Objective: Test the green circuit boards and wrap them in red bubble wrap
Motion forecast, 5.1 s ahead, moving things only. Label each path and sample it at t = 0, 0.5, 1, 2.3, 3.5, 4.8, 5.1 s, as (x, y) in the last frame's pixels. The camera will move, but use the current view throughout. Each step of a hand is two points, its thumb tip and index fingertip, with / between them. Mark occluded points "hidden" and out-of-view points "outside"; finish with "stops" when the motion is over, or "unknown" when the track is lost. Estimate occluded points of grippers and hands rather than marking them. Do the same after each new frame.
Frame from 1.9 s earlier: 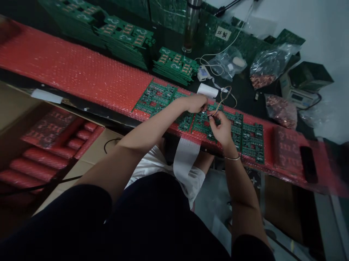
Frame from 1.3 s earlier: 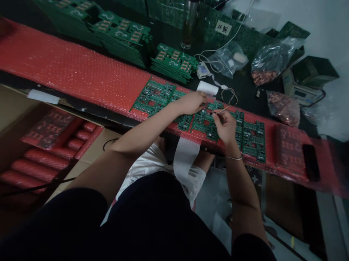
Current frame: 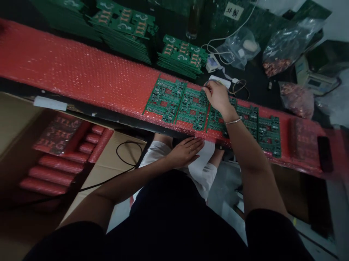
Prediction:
thin test cable with connector: (209, 83) (211, 80) (211, 81) (212, 83) (205, 107) stops
left hand: (198, 156)/(205, 148) (197, 160)/(204, 150) (194, 145)/(196, 143) (200, 96)/(202, 95) (190, 137)/(194, 135) (195, 122)/(197, 125) (198, 125)/(199, 123)
right hand: (201, 86)/(203, 89) (200, 85)/(204, 88) (201, 84)/(204, 89) (207, 83)/(206, 87) (198, 113)/(200, 115) stops

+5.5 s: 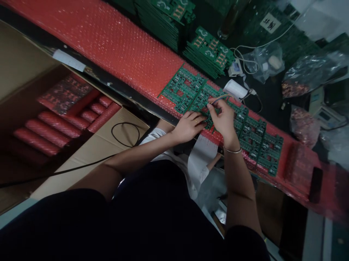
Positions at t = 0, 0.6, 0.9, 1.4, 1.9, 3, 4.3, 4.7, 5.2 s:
thin test cable with connector: (218, 98) (214, 90) (214, 91) (215, 89) (214, 86) (221, 98) (211, 66) (211, 67) (212, 70)
left hand: (205, 128)/(207, 126) (202, 139)/(203, 137) (203, 141)/(203, 139) (201, 142)/(202, 142) (201, 144)/(201, 145) (203, 91)/(202, 94) (191, 120)/(188, 102) (199, 134)/(199, 130) (201, 145)/(202, 146)
right hand: (210, 104)/(208, 104) (205, 103)/(202, 104) (204, 102)/(202, 104) (204, 102)/(202, 101) (204, 103)/(203, 100) (214, 102)/(214, 102) (197, 71)/(199, 75) (196, 72)/(197, 74) (198, 74)/(199, 76)

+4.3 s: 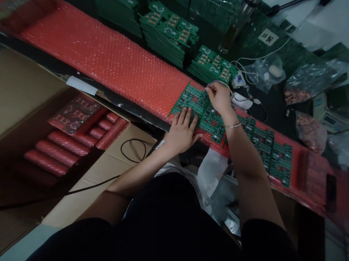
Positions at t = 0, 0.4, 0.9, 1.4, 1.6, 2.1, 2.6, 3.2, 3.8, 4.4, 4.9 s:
thin test cable with connector: (217, 82) (217, 82) (218, 85) (219, 86) (217, 89) (214, 90) (214, 90) (209, 109) (207, 108) (211, 107) (213, 108)
left hand: (201, 135)/(197, 117) (211, 149)/(210, 145) (212, 158)/(212, 158) (209, 133)/(209, 134) (197, 100)/(198, 102) (194, 100)/(196, 104) (193, 102)/(198, 103) (177, 116)/(182, 115) (178, 129)/(184, 129) (213, 162)/(212, 159) (213, 160)/(213, 161)
right hand: (204, 87)/(205, 89) (203, 87)/(203, 88) (204, 89)/(206, 91) (204, 89)/(203, 90) (204, 91)/(202, 92) (202, 93)/(199, 93) (202, 92)/(200, 93) (193, 113)/(192, 114) stops

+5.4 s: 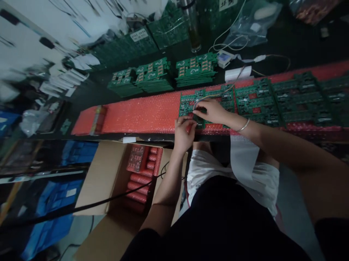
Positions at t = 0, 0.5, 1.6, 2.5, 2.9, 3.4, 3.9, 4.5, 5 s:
thin test cable with connector: (204, 98) (204, 98) (191, 95) (193, 93) (194, 92) (201, 84) (201, 87) (201, 87) (207, 60)
left hand: (195, 124)/(197, 125) (195, 124)/(196, 123) (200, 131)/(200, 126) (249, 145)/(247, 141) (247, 147)/(247, 146) (174, 105)/(176, 106) (183, 106)/(184, 106) (184, 110)/(182, 101) (189, 110)/(187, 106)
right hand: (193, 112)/(194, 112) (195, 111)/(195, 112) (184, 112)/(181, 113) (185, 111)/(184, 110) (186, 111)/(185, 111) (191, 99)/(190, 101) (191, 102)/(190, 103) (191, 101)/(190, 102) (191, 73)/(195, 78)

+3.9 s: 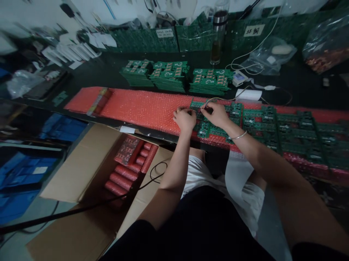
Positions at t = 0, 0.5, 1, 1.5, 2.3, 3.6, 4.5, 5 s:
thin test cable with connector: (214, 99) (214, 98) (226, 77) (238, 94) stops
red bubble wrap bundle: hidden hidden hidden outside outside outside outside (309, 123)
green circuit board: (260, 128) (260, 128) (260, 128) (260, 128) (260, 128) (260, 128) (260, 128) (243, 118)
green circuit board: (298, 136) (298, 136) (298, 136) (298, 136) (298, 136) (298, 136) (292, 126) (275, 128)
green circuit board: (334, 144) (334, 144) (334, 144) (334, 144) (340, 131) hidden hidden hidden
left hand: (192, 111)/(193, 112) (193, 116)/(193, 107) (198, 117)/(195, 112) (260, 128)/(258, 112) outside outside/(338, 134) (298, 149)/(297, 123) (264, 149)/(262, 116)
right hand: (201, 110)/(200, 111) (202, 109)/(200, 110) (209, 83)/(210, 89) (320, 97)/(325, 96) outside outside (345, 119)/(343, 101) (273, 126)/(286, 102)

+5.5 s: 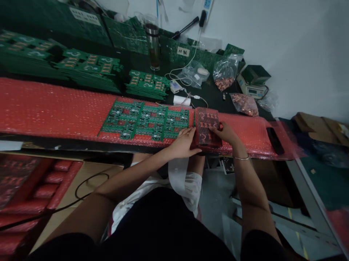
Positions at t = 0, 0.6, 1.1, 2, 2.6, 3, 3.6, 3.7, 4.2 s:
red bubble wrap bundle: (207, 128) (210, 127) (210, 127) (207, 122) (182, 124) (184, 127) (211, 127) (209, 126) (181, 123)
green circuit board: (121, 120) (121, 120) (121, 120) (133, 126) (123, 125) (123, 125) (159, 129) (157, 129) (152, 126)
green circuit board: (151, 122) (151, 122) (151, 122) (163, 126) (159, 125) (160, 125) (186, 129) (185, 129) (179, 125)
green circuit board: (177, 123) (177, 123) (177, 123) (187, 129) (181, 140) (183, 141) hidden hidden hidden
left hand: (199, 149)/(196, 128) (193, 148)/(195, 129) (196, 145)/(199, 131) (186, 140)/(186, 125) (168, 146)/(166, 121) (183, 154)/(179, 130) (184, 143)/(182, 125) (183, 143)/(181, 125) (164, 148)/(157, 119)
right hand: (210, 128)/(216, 125) (204, 143)/(201, 129) (213, 133)/(218, 124) (209, 122)/(210, 112) (172, 128)/(173, 110) (194, 123)/(198, 118) (213, 124)/(214, 110) (210, 124)/(211, 110) (172, 127)/(176, 110)

